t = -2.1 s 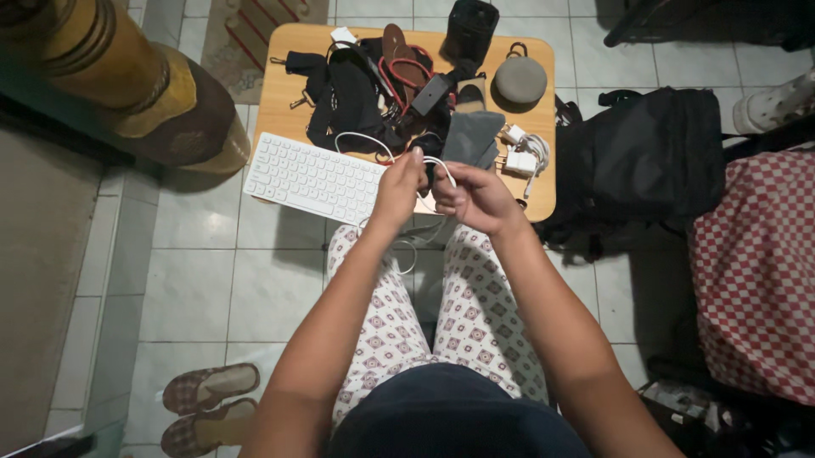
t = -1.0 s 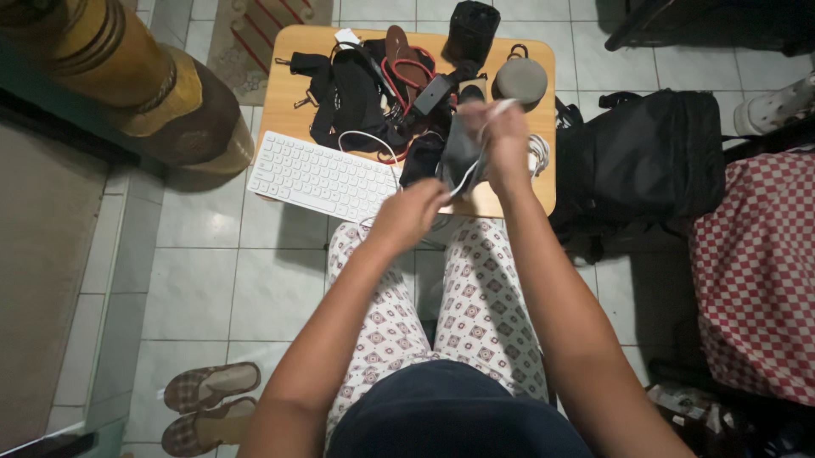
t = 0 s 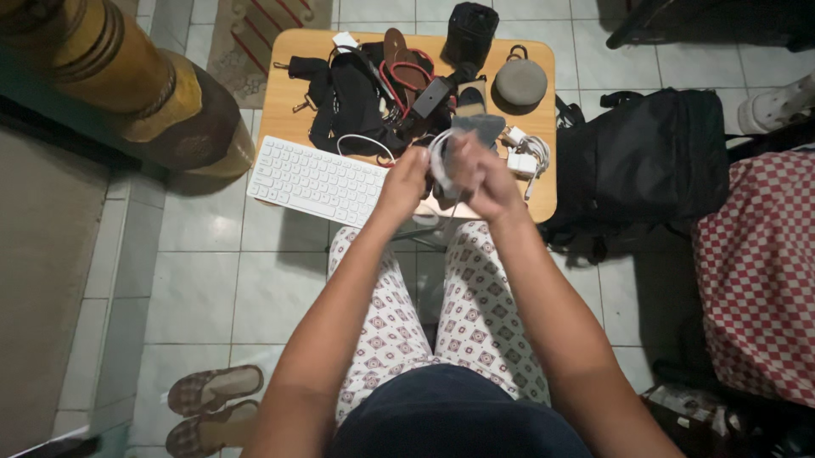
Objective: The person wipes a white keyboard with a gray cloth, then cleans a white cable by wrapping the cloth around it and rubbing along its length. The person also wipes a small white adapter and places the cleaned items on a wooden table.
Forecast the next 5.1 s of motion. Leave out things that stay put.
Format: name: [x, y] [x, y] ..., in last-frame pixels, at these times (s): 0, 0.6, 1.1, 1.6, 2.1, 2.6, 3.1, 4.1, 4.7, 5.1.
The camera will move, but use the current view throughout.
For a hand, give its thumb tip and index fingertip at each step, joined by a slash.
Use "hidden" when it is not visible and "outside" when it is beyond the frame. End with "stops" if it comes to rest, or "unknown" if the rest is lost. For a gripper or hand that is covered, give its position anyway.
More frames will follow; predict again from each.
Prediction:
white cable: [439, 165] [444, 172] [440, 175] [433, 165] [475, 131] [484, 122] [436, 130] [462, 124] [424, 169] [420, 167]
left hand: [424, 151]/[433, 159] [437, 167]/[430, 160] [434, 149]/[435, 162] [423, 147]/[431, 164] [419, 180]/[411, 182] [447, 135]/[446, 132] [424, 108]/[433, 111] [448, 168]/[445, 162] [430, 146]/[428, 146] [416, 131]/[419, 152]
right hand: [473, 137]/[462, 141] [443, 155]/[433, 163] [456, 140]/[446, 163] [465, 136]/[461, 153] [544, 93]/[528, 91] [519, 65]/[512, 64] [463, 116]/[450, 130] [478, 90]/[466, 90] [436, 128]/[434, 157] [431, 139]/[420, 153]

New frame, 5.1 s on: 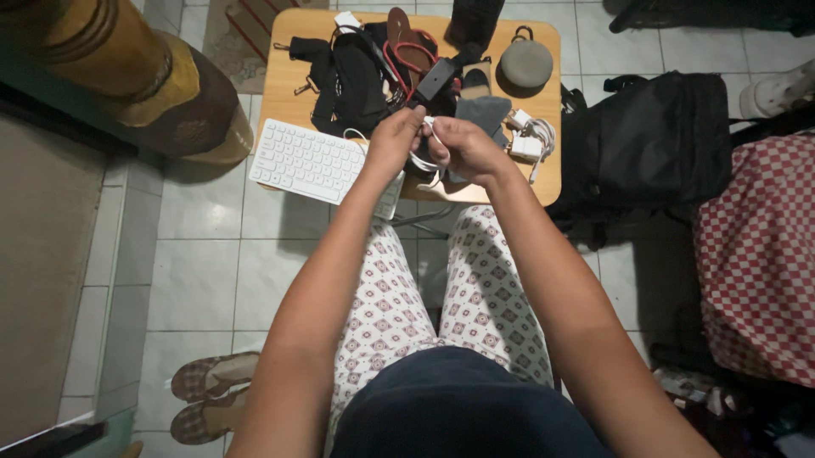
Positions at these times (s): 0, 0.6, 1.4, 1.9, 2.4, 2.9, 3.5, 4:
white cable: [424, 148] [420, 141] [425, 108] [406, 97] [390, 139] [369, 128] stops
left hand: [421, 110]/[423, 133] [418, 105]/[422, 128] [408, 105]/[414, 106] [390, 138]/[390, 131] [377, 133]/[374, 106] [363, 115]/[363, 118] [367, 110]/[372, 115] [358, 108]/[376, 134]
right hand: [436, 118]/[424, 132] [435, 119]/[432, 142] [451, 87]/[440, 108] [400, 87]/[401, 80] [370, 125]/[375, 141] [375, 115]/[375, 116] stops

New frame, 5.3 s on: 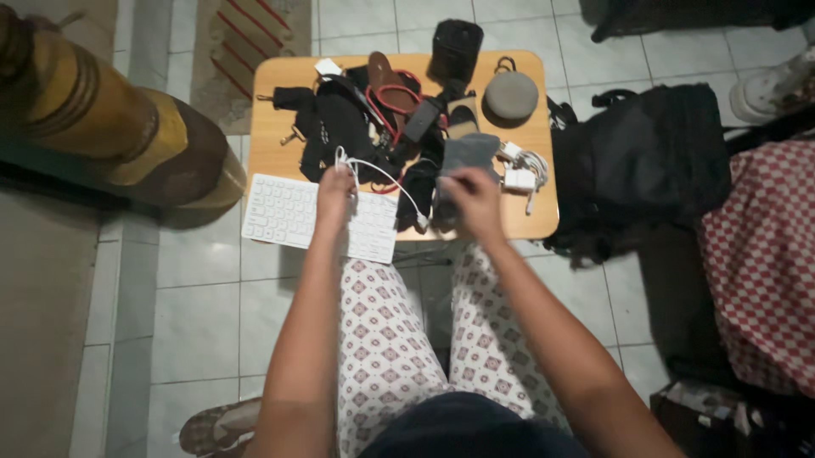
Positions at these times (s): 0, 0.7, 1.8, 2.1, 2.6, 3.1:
white cable: [349, 172] [352, 169] [346, 174] [333, 153] [351, 161] [357, 158]
left hand: [344, 165]/[353, 172] [359, 174]/[363, 177] [353, 172]/[351, 180] [349, 164]/[341, 160] [362, 173]/[358, 166] [363, 176]/[364, 164]
right hand: [446, 184]/[451, 181] [366, 168]/[366, 172] [364, 176]/[363, 167] [381, 171]/[377, 176] [371, 166]/[372, 179] [372, 156]/[372, 156]

